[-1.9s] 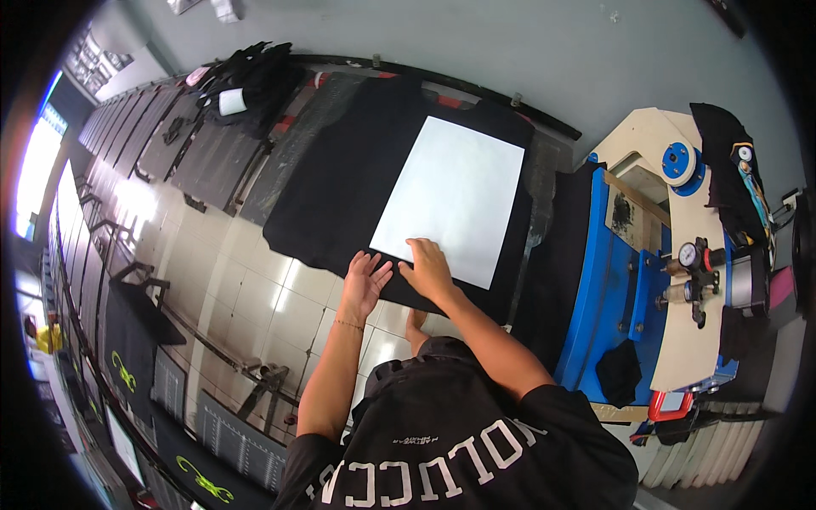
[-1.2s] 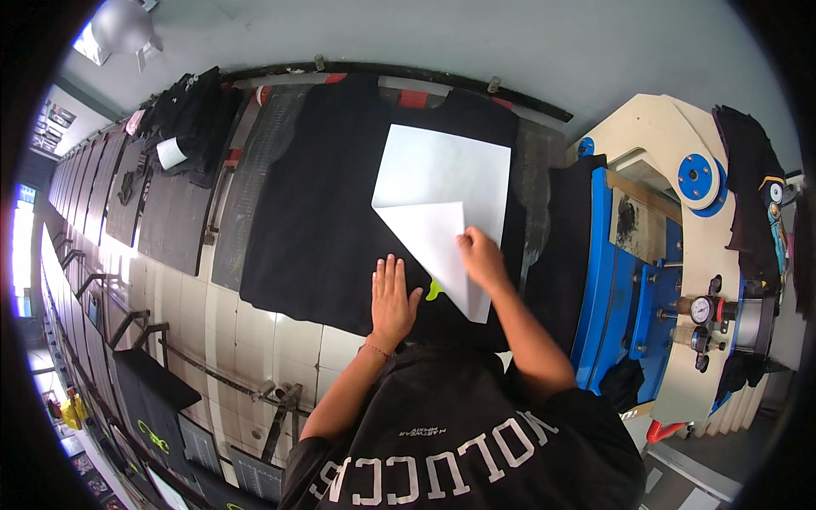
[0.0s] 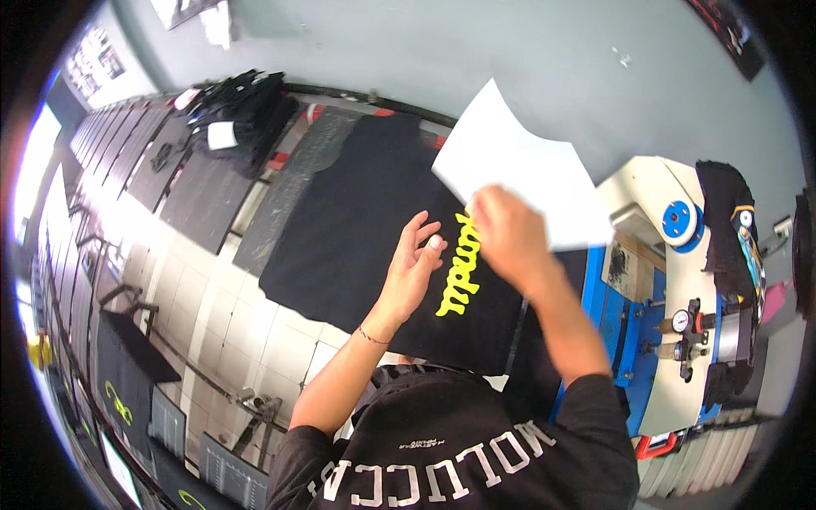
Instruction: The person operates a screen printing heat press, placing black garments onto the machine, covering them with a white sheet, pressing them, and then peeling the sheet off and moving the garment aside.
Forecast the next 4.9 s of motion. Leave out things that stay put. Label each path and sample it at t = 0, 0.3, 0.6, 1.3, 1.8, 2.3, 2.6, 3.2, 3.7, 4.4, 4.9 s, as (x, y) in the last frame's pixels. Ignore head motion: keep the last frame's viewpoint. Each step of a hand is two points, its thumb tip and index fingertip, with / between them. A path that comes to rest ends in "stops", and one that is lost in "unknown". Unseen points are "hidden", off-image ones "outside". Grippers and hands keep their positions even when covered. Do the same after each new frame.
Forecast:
white cover sheet: (523, 178) (351, 298) (249, 444) outside hidden hidden hidden hidden hidden hidden hidden
left hand: (435, 241)/(427, 220) (307, 344)/(313, 340) (262, 505)/(260, 497) outside (322, 318)/(308, 295) (462, 227)/(459, 201) (461, 224)/(461, 200) (439, 333)/(439, 302) (429, 336)/(426, 306) (444, 221)/(447, 201) (441, 221)/(444, 202)
right hand: (476, 205)/(483, 205) (333, 385)/(334, 372) (340, 425)/(336, 412) (421, 317)/(444, 294) (443, 333)/(469, 313) (468, 234)/(481, 217) (476, 218)/(489, 201) (440, 352)/(465, 334) (650, 494)/(660, 483) stops

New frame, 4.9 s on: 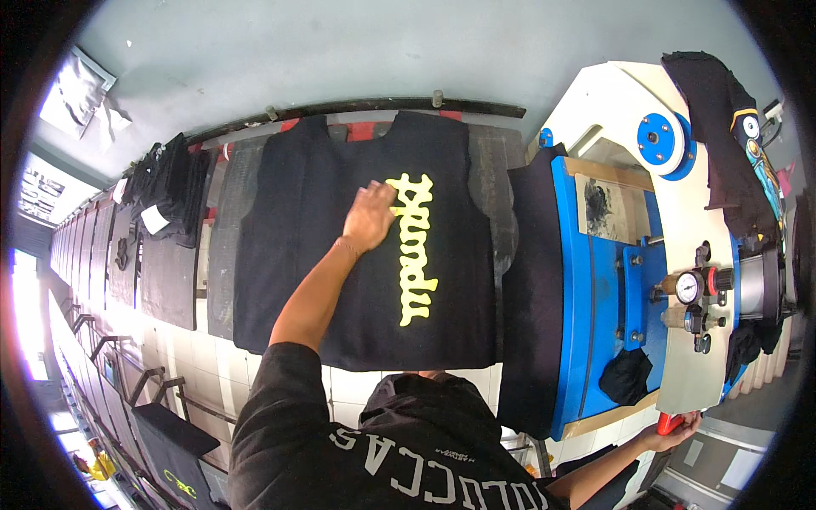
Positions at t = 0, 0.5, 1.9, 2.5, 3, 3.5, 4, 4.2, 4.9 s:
white cover sheet: hidden hidden hidden hidden hidden (571, 281) (571, 281) (571, 281) (560, 268)
black garment with neon lettering: (533, 293) (533, 293) (533, 293) (533, 293) (533, 293) (526, 288) (530, 283) (527, 284) (510, 280)
blue and cream heat press head with red handle: (663, 293) (663, 293) (663, 293) (663, 293) (665, 289) (668, 272) (681, 260) (687, 254) (685, 240)
left hand: (391, 209)/(388, 188) (391, 191)/(385, 186) (274, 350)/(258, 350) (401, 355)/(387, 332) (463, 387)/(463, 374) (459, 353)/(459, 354) (424, 343)/(426, 338) (412, 337)/(416, 330) (413, 341)/(417, 325)
right hand: (690, 433)/(699, 414) (688, 433)/(698, 414) (685, 404)/(675, 395) (688, 406)/(677, 394) (690, 405)/(678, 394) (690, 362)/(679, 357) (675, 328)/(685, 329) (679, 322)/(691, 323) (592, 346)/(583, 350)

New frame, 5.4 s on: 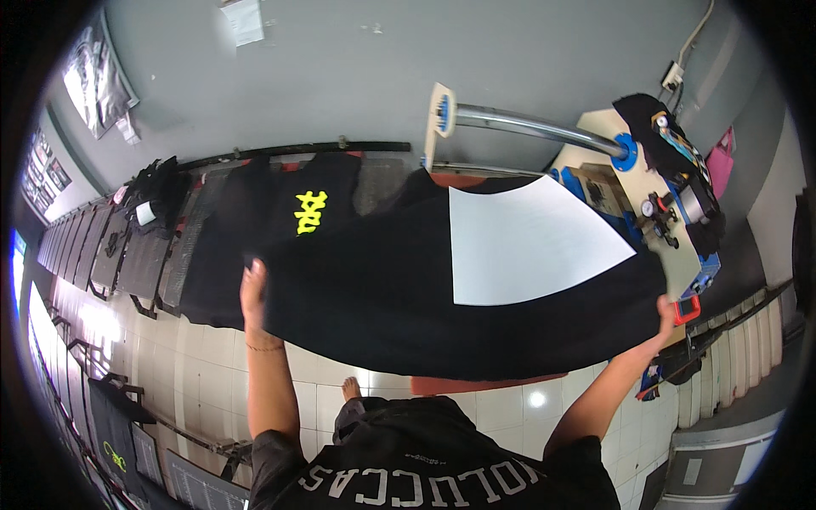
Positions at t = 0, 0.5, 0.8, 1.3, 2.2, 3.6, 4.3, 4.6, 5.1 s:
white cover sheet: (529, 245) (359, 215) (276, 204) (193, 196) (240, 241) hidden hidden (215, 240) (215, 240)
black garment with neon lettering: (446, 280) (272, 184) (238, 142) (180, 223) (230, 254) hidden hidden (200, 256) (200, 256)
left hand: (252, 261)/(268, 244) (143, 139)/(152, 139) (117, 121)/(124, 118) (120, 252)/(129, 247) (173, 310)/(179, 314) (441, 506)/(443, 505) outside outside (137, 400)/(137, 373)
right hand: (664, 299)/(655, 276) (386, 46)/(389, 50) (324, 3)/(328, 5) (310, 261)/(312, 273) (320, 339)/(323, 347) outside outside outside unknown

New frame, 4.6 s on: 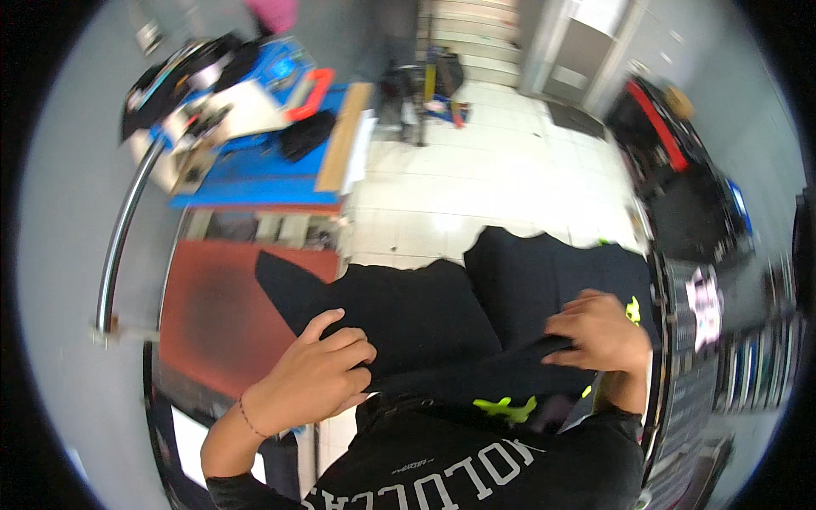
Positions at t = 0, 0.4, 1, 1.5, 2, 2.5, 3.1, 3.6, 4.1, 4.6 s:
black garment with neon lettering: (421, 338) (277, 438) (237, 345) (249, 337) (243, 341) (248, 354) (247, 355) (253, 359) stops
left hand: (362, 398)/(353, 389) outside/(179, 499) (127, 402)/(127, 408) (193, 387)/(177, 395) (284, 432)/(285, 435) (282, 471)/(287, 460) (286, 479)/(295, 479) (309, 477)/(314, 476) outside outside
right hand: (548, 362)/(558, 332) (478, 154)/(476, 108) (148, 227)/(149, 222) (203, 280)/(192, 264) (330, 254)/(335, 261) (338, 253)/(336, 266) (337, 255)/(348, 256) (358, 247)/(363, 250) (321, 279)/(338, 272) (296, 476)/(292, 466)

